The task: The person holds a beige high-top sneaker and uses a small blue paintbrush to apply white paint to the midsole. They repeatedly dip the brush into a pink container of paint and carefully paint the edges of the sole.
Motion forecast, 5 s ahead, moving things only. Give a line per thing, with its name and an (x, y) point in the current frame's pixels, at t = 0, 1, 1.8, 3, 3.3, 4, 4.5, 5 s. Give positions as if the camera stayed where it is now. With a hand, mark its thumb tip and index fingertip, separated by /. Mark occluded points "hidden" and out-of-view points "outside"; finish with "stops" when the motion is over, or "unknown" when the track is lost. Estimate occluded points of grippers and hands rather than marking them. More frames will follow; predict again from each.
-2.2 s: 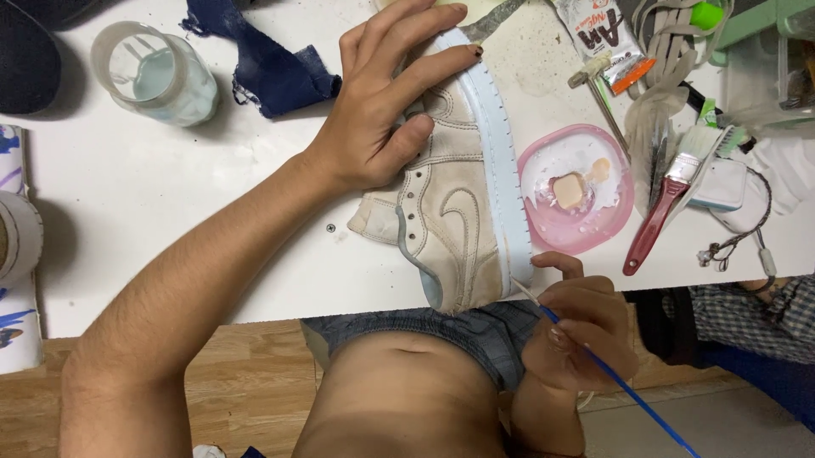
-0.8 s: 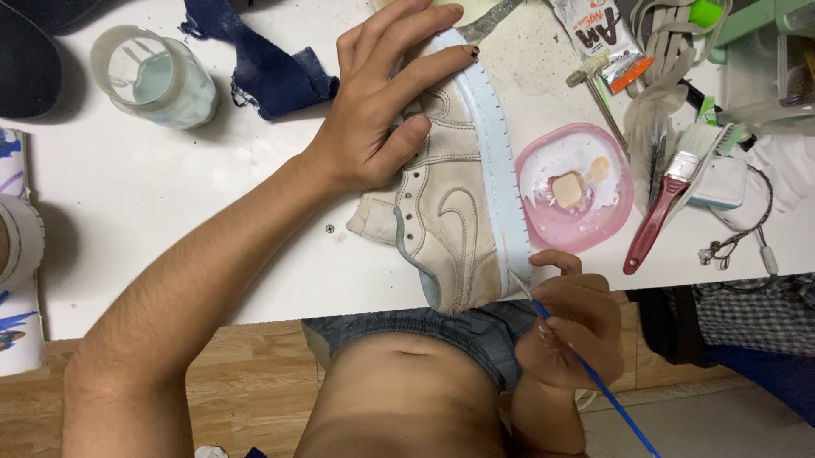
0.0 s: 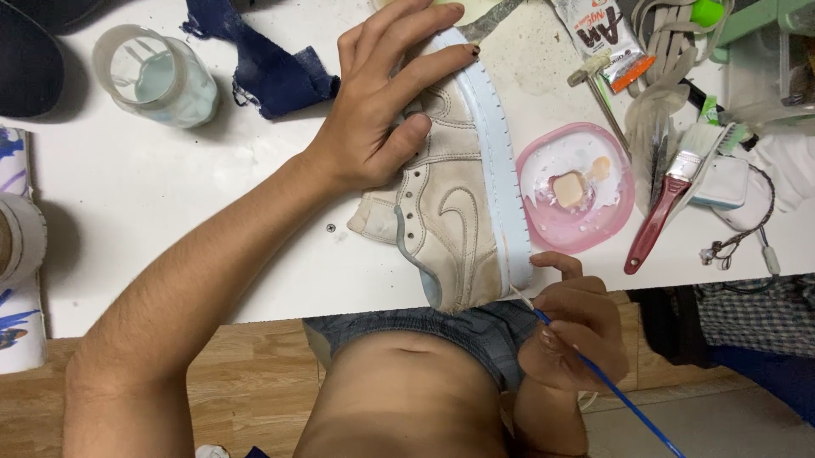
beige sneaker with pale blue sole: (452, 172) (452, 172) (451, 172) (450, 172) (451, 171) (442, 182) (348, 222) (344, 197)
thin blue paintbrush: (601, 375) (601, 372) (595, 371) (586, 378) (671, 363) (613, 282) (569, 335) (629, 313)
left hand: (425, 119)/(472, 56) (424, 119)/(470, 56) (424, 119)/(470, 56) (425, 119)/(472, 56) (423, 118)/(470, 55) (430, 285)/(403, 269) (265, 205)/(284, 188) (252, 180)/(268, 158)
right hand: (546, 323)/(546, 329) (553, 327)/(555, 323) (550, 325)/(561, 328) (545, 335)/(546, 333) (608, 335)/(617, 324) (601, 290)/(583, 283) (530, 350)/(529, 334) (586, 335)/(589, 305)

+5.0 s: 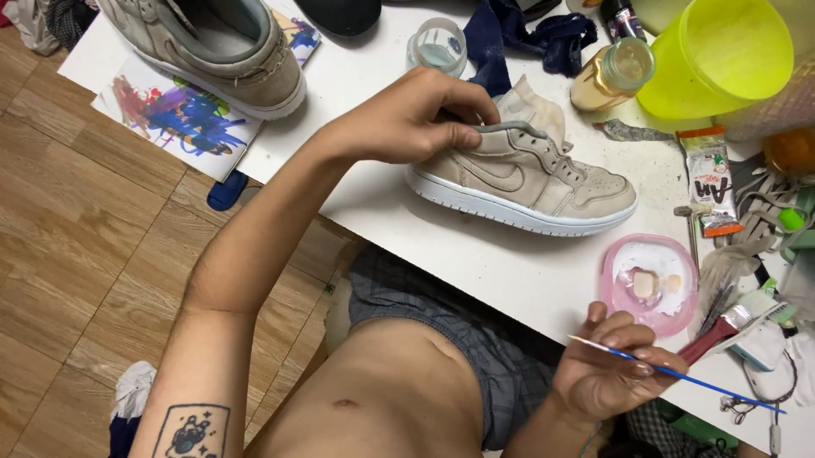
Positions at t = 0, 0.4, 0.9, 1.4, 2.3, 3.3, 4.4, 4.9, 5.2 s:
beige sneaker with pale blue sole: (525, 181) (524, 165) (529, 164) (573, 226) (567, 222) (556, 219) (560, 219) (566, 218) (571, 217)
thin blue paintbrush: (678, 374) (719, 394) (744, 410) (764, 422) (758, 355) (763, 320) (759, 317) (729, 355) (717, 329)
left hand: (475, 138)/(495, 131) (479, 116)/(500, 111) (488, 130)/(499, 120) (535, 228)/(543, 207) (522, 254)/(532, 224) (507, 272)/(487, 277) (510, 274)/(489, 280) (519, 289)/(493, 283) (524, 288)/(508, 281)
right hand: (634, 377)/(643, 358) (696, 379)/(685, 374) (726, 390)/(724, 390) (733, 393)/(735, 398) (716, 315)/(705, 316) (735, 294)/(720, 299) (735, 294)/(718, 300) (691, 334)/(666, 330) (659, 298)/(644, 305)

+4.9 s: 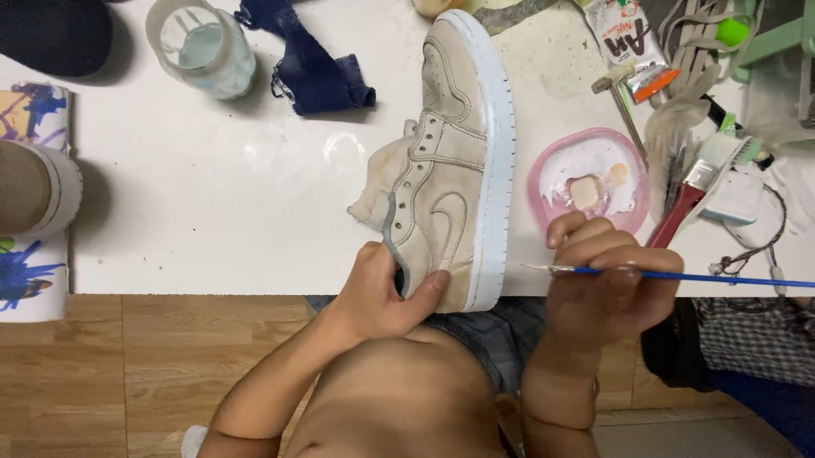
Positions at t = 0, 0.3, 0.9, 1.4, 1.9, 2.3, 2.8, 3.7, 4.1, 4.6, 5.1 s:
beige sneaker with pale blue sole: (458, 168) (462, 166) (460, 166) (444, 178) (410, 170) (409, 171) (408, 171) (406, 172) (405, 173) (405, 173) (424, 177)
thin blue paintbrush: (675, 276) (649, 259) (646, 296) (588, 310) (542, 304) (534, 310) (535, 314) (526, 314) (527, 314) (550, 304) (682, 294)
left hand: (440, 273)/(410, 279) (442, 273)/(424, 270) (442, 273)/(427, 271) (389, 248)/(370, 240) (358, 215)/(352, 211) (361, 215)/(354, 209) (363, 215)/(357, 211) (359, 216)/(353, 212) (359, 217)/(353, 213) (360, 219)/(353, 213) (360, 220)/(343, 219)
right hand: (626, 268)/(602, 265) (573, 246)/(567, 251) (568, 281)/(564, 276) (519, 301)/(503, 300) (467, 285)/(448, 287) (466, 291)/(456, 287) (459, 292)/(454, 284) (455, 298)/(449, 290) (459, 301)/(453, 290) (471, 295)/(465, 288) (611, 287)/(599, 288)

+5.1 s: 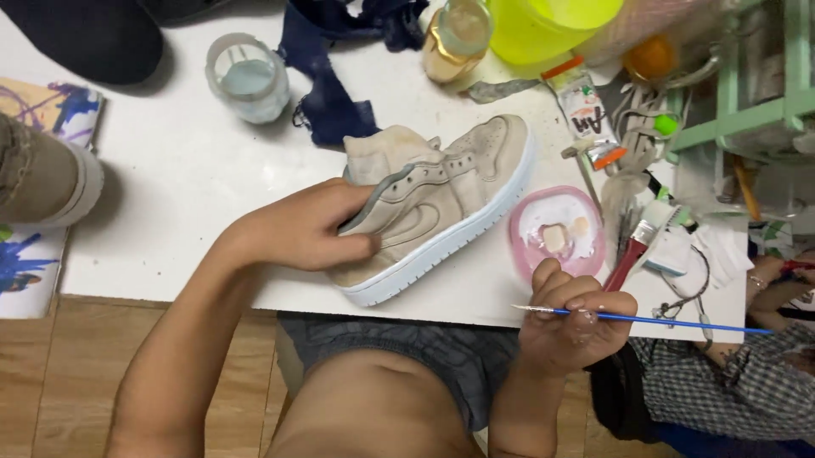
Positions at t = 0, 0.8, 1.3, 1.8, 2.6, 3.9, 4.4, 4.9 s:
beige sneaker with pale blue sole: (436, 207) (448, 213) (459, 208) (457, 209) (468, 209) stops
thin blue paintbrush: (643, 319) (675, 268) (657, 248) (699, 269) (596, 387) (607, 331) (609, 305) (612, 313)
left hand: (376, 240)/(360, 238) (418, 289)/(409, 295) (443, 281)/(426, 296) (436, 289)/(416, 301) (443, 290)/(440, 281) (446, 279)/(431, 293) (444, 284)/(429, 297) (442, 286)/(426, 296)
right hand: (588, 312)/(577, 315) (629, 236)/(628, 247) (617, 223)/(615, 233) (645, 239)/(643, 245) (541, 355)/(527, 357) (554, 313)/(536, 322) (584, 305)/(551, 305) (584, 315)/(551, 315)

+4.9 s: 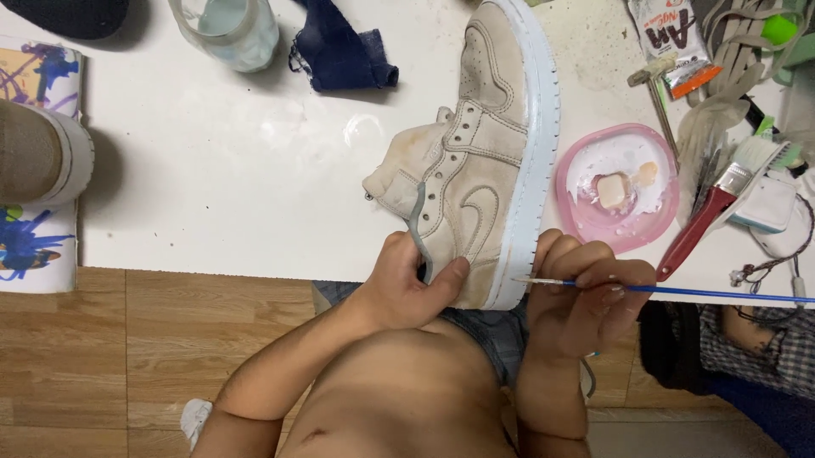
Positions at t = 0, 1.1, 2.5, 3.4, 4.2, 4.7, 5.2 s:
thin blue paintbrush: (675, 290) (664, 322) (663, 338) (654, 351) (647, 356) stops
right hand: (637, 291)/(594, 288) (619, 312)/(582, 306) (616, 327)/(572, 315) (586, 317)/(572, 324) (610, 334)/(555, 323) (602, 334)/(554, 322) (597, 336)/(553, 324)

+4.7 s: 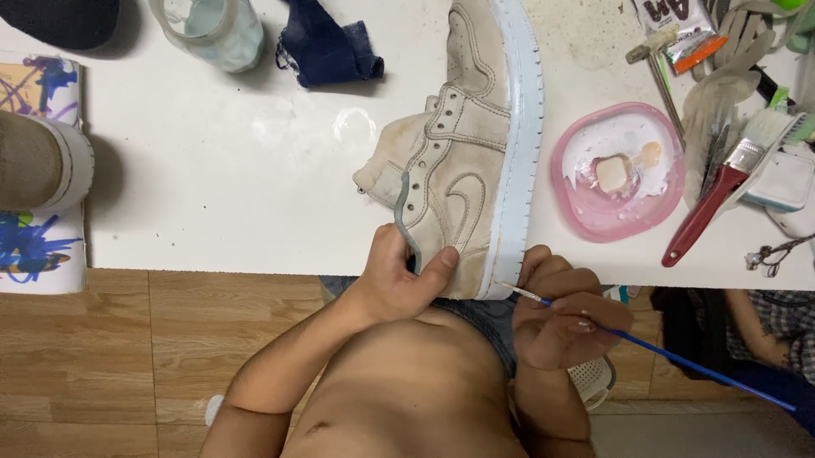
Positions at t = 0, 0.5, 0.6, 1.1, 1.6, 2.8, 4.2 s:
right hand: (599, 320)/(550, 310) (593, 323)/(549, 312) (594, 322)/(550, 311) (589, 327)/(551, 316) (579, 323)/(548, 314) (563, 322)/(547, 319) (563, 314)/(552, 322)

